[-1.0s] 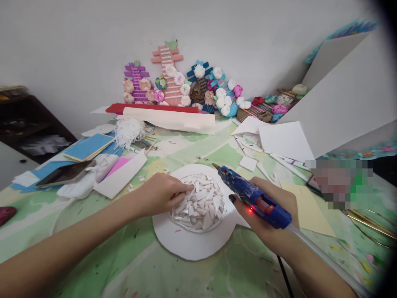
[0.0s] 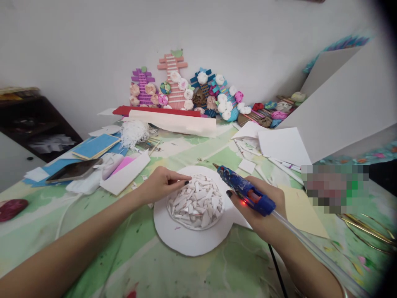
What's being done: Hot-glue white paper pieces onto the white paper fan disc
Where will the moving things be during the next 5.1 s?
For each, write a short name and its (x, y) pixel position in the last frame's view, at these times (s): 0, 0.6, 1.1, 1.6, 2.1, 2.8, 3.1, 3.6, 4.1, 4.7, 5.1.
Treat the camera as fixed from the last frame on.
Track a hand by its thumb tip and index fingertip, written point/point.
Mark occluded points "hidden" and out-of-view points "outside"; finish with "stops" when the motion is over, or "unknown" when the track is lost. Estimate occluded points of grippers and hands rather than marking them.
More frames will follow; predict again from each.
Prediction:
blue hot glue gun: (246, 190) (245, 191) (245, 189) (243, 189) (259, 187) (264, 173) (263, 173) (259, 173) (260, 174) (256, 176) (256, 177)
white paper fan disc with handle: (194, 209) (194, 209) (194, 209) (198, 210) (193, 203) (193, 171) (205, 185) (207, 175) (201, 179) stops
left hand: (185, 183)/(191, 180) (191, 189)/(190, 193) (181, 177)/(184, 176) (179, 180)/(180, 174) (170, 172)/(169, 175) (179, 189)/(180, 187) (189, 248)/(204, 230) (192, 211)/(194, 203) (156, 188)/(161, 183) (151, 183)/(154, 188) (146, 184)/(150, 188)
right hand: (235, 196)/(242, 198) (236, 198)/(240, 200) (237, 196)/(242, 198) (232, 195)/(239, 198) (239, 190)/(249, 194) (246, 178)/(251, 179) (246, 179)/(251, 179) (242, 179)/(248, 178) (242, 180)/(246, 178) (239, 181)/(243, 182) (238, 182)/(242, 183)

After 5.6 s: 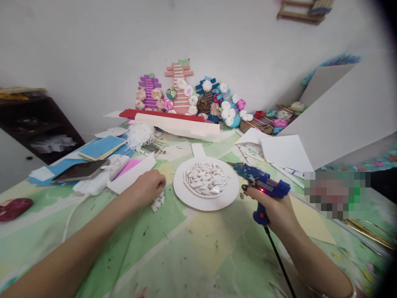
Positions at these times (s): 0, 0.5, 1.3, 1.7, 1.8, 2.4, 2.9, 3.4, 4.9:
blue hot glue gun: (261, 182) (257, 184) (232, 173) (235, 173) (236, 173) (254, 175) (259, 174) (260, 173) (260, 177)
small white paper piece: (164, 185) (166, 186) (173, 180) (175, 180) (176, 180) (208, 169) (209, 170) (208, 170) hidden
left hand: (159, 185)/(162, 191) (166, 186)/(167, 188) (175, 181)/(176, 181) (176, 181)/(177, 182) (176, 180)/(177, 180) (207, 170)/(209, 171) (206, 171)/(212, 171) (195, 167)/(205, 165) (169, 185)/(171, 183)
right hand: (245, 188)/(247, 187) (242, 190)/(243, 185) (226, 182)/(230, 184) (231, 183)/(229, 181) (232, 183)/(230, 182) (243, 182)/(244, 181) (248, 179)/(248, 179) (249, 180)/(250, 182) (247, 183)/(248, 181)

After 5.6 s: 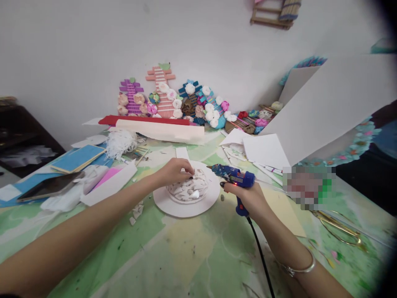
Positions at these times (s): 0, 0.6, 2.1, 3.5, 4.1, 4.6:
left hand: (191, 176)/(194, 175) (195, 177)/(196, 179) (195, 181)/(203, 180) (195, 188)/(200, 182) (192, 172)/(199, 172) (187, 163)/(188, 161)

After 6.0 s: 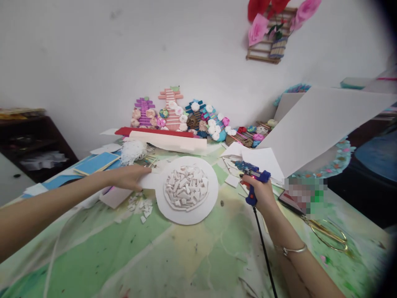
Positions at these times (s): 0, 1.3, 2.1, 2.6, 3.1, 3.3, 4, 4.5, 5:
blue hot glue gun: (252, 174) outside outside (392, 265) stops
white paper fan disc with handle: (186, 190) (190, 195) (198, 188) (198, 188) (199, 187) (202, 183) (233, 180) (239, 179) (217, 196)
left hand: (142, 187)/(146, 180) (173, 234)/(162, 231) (187, 202)/(181, 205) (180, 180)/(181, 184) (173, 178)/(174, 181) (162, 173)/(164, 175) (147, 190)/(155, 188) (211, 230)/(221, 223) (162, 200)/(161, 206)
right hand: (242, 177)/(243, 178) outside unknown

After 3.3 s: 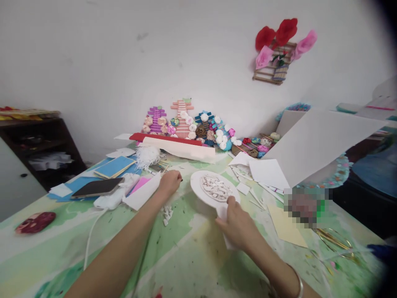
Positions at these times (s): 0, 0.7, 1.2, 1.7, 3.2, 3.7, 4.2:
white paper fan disc with handle: (215, 190) (244, 188) (250, 187) (227, 202) (220, 207) stops
red crepe paper sheet: (166, 140) (166, 140) (166, 140) (166, 140) (164, 139) (171, 130) (186, 111)
left hand: (179, 178)/(180, 180) (166, 194)/(172, 192) (230, 233)/(238, 227) (182, 204)/(180, 209) (167, 200)/(173, 202) (168, 202)/(174, 201) (168, 198)/(173, 190)
right hand: (222, 217)/(228, 201) (263, 227)/(270, 215) (272, 231)/(278, 217) (251, 244)/(252, 234) (194, 145)/(196, 142) (200, 120)/(200, 118) (229, 74)/(227, 68)

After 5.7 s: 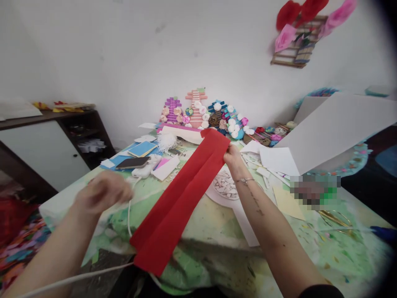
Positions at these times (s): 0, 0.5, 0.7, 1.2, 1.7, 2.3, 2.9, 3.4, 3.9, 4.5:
red crepe paper sheet: (183, 199) (189, 191) (194, 198) (204, 198) (214, 209) (220, 197) (221, 191) (221, 193) stops
left hand: (138, 159)/(147, 166) (198, 157)/(197, 159) (197, 157)/(195, 161) (192, 157)/(192, 155) (212, 182)/(207, 176) (197, 168)/(194, 173) (194, 171)/(192, 172) (195, 173)/(190, 168) (201, 179)/(210, 180) (197, 182)/(205, 184)
right hand: (220, 136)/(216, 135) (226, 134)/(224, 135) (204, 173)/(208, 159) (224, 171)/(219, 167) (225, 172)/(218, 171) (236, 168)/(230, 166) (240, 166)/(241, 166) (241, 173)/(242, 171) stops

